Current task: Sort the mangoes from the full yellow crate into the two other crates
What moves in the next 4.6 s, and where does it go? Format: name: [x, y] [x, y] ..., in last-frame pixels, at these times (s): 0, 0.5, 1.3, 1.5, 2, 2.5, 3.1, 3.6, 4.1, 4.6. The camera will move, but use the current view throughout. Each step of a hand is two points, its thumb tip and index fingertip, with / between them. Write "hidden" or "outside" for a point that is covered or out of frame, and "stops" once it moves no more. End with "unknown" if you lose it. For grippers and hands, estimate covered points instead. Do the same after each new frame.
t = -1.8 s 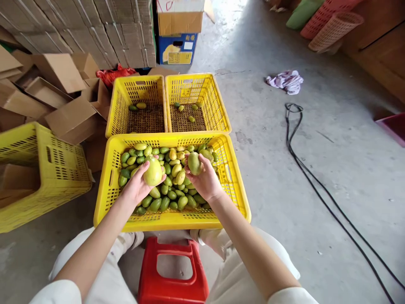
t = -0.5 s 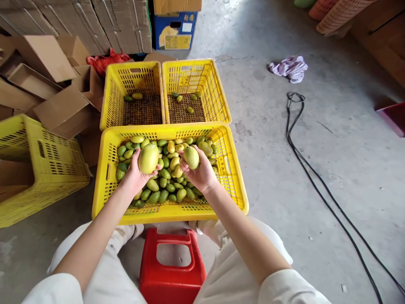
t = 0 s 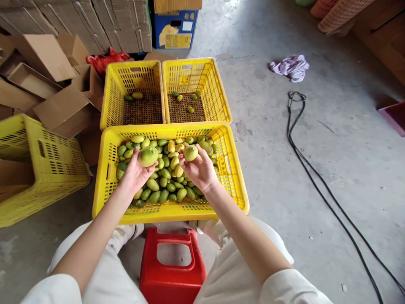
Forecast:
large yellow-green mango: [148, 156] [144, 156] [146, 157] [149, 154] [151, 155] [158, 157] [145, 165] [145, 165] [148, 170] [146, 164]
small green mango: [190, 153] [187, 153] [191, 164] [191, 164] [192, 164] [193, 162] [187, 161] [194, 159] stops
left hand: [140, 141]/[147, 148] [139, 146]/[150, 143] [139, 144]/[151, 143] [147, 146]/[151, 143] [158, 158]/[150, 148] [152, 152]/[155, 147] [141, 144]/[150, 153] [139, 144]/[151, 156] [139, 147]/[150, 157] [133, 141]/[149, 154]
right hand: [191, 142]/[189, 145] [190, 149]/[190, 143] [187, 148]/[185, 152] [186, 147]/[186, 153] [189, 145]/[187, 152] [195, 143]/[189, 150] [182, 149]/[181, 149] [193, 141]/[191, 151] [195, 147]/[189, 152] [196, 142]/[190, 152]

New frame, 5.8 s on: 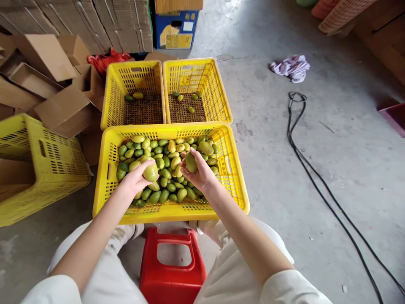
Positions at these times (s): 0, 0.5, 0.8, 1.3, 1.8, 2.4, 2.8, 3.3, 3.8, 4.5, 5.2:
large yellow-green mango: [151, 171] [148, 165] [148, 167] [149, 164] [156, 166] [157, 169] [159, 168] [154, 164] [156, 163] [148, 161] [143, 153]
small green mango: [190, 163] [187, 165] [186, 165] [185, 163] [184, 162] [183, 164] [186, 160] [183, 159] [181, 157] [191, 158] [186, 156]
left hand: [156, 161]/[151, 160] [146, 155]/[153, 158] [146, 156]/[150, 159] [145, 154]/[155, 158] [157, 153]/[159, 156] [161, 160]/[162, 161] [158, 157]/[161, 153] [155, 150]/[156, 156] [151, 158]/[155, 156] [138, 146]/[150, 148] [137, 148]/[145, 146]
right hand: [188, 149]/[186, 154] [186, 152]/[182, 156] [187, 155]/[180, 158] [174, 152]/[182, 158] [178, 146]/[179, 158] [178, 144]/[177, 161] [181, 144]/[180, 157] [179, 147]/[179, 156] [178, 148]/[182, 152] [188, 145]/[189, 152] [186, 147]/[190, 152]

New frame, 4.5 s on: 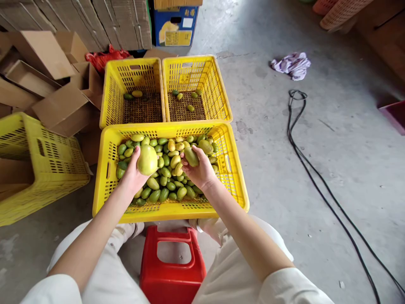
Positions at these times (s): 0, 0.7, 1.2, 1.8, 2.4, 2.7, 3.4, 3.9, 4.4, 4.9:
large yellow-green mango: [147, 160] [142, 151] [144, 153] [142, 167] [143, 159] [134, 162] [142, 158] [141, 161] [143, 161] [145, 157]
left hand: [137, 145]/[149, 147] [136, 146]/[144, 144] [132, 143]/[139, 147] [140, 156]/[142, 157] [136, 150]/[138, 149] [129, 151]/[140, 149] [141, 150]/[139, 152] [133, 149]/[145, 147] [138, 152]/[146, 151] [143, 151]/[149, 152]
right hand: [188, 144]/[188, 151] [186, 146]/[190, 151] [193, 145]/[191, 150] [192, 149]/[194, 154] [193, 150]/[194, 150] [197, 154]/[196, 153] [195, 146]/[195, 150] [193, 148]/[192, 149] [189, 150]/[188, 148] [190, 145]/[187, 145]

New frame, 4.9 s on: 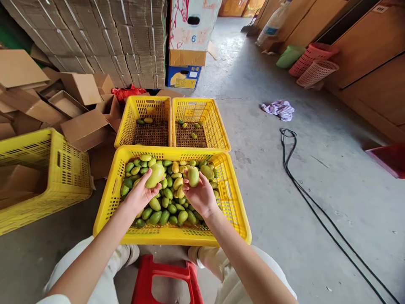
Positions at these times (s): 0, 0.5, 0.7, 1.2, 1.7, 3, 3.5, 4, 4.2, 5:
small green mango: [193, 176] [195, 178] [191, 175] [196, 184] [194, 186] [192, 183] stops
left hand: [153, 170]/[158, 171] [154, 168]/[155, 167] [149, 165]/[152, 167] [153, 168]/[155, 169] [158, 174]/[158, 169] [140, 161]/[152, 160] [161, 182]/[158, 159] [167, 196]/[161, 159] [166, 190]/[160, 159] [166, 184]/[164, 174]
right hand: [194, 169]/[192, 169] [196, 167]/[195, 169] [192, 170]/[194, 170] [192, 173]/[194, 170] [190, 174]/[192, 174] [190, 170]/[191, 174] [190, 170]/[190, 175] [191, 170]/[191, 175] [191, 171]/[191, 175] [188, 170]/[184, 173]

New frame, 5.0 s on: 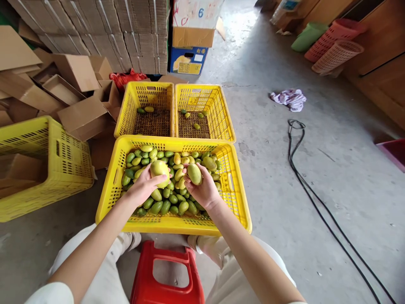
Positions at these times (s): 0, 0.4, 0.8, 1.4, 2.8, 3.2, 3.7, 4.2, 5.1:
left hand: [169, 175]/[166, 165] [173, 181]/[167, 168] [170, 176]/[163, 169] [168, 171]/[162, 161] [167, 170]/[158, 163] [167, 175]/[156, 165] [167, 171]/[163, 162] [168, 176]/[159, 164] [166, 170]/[159, 164]

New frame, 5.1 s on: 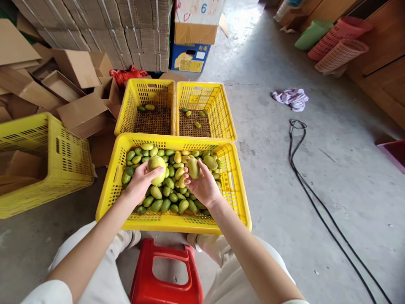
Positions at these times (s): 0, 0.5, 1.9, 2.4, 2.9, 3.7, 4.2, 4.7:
large yellow-green mango: [156, 170] [154, 170] [149, 165] [152, 167] [158, 167] [156, 172] [155, 173] [155, 175]
left hand: [167, 169]/[160, 162] [154, 158]/[157, 160] [143, 153]/[157, 155] [154, 157]/[157, 160] [155, 155]/[159, 152] [158, 158]/[161, 163] [153, 158]/[161, 163] [153, 157]/[159, 164]
right hand: [193, 158]/[188, 160] [198, 155]/[196, 166] [193, 159]/[190, 156] [198, 155]/[194, 163] [196, 157]/[194, 162] [194, 157]/[187, 161] [193, 158]/[193, 165] [196, 153]/[188, 165]

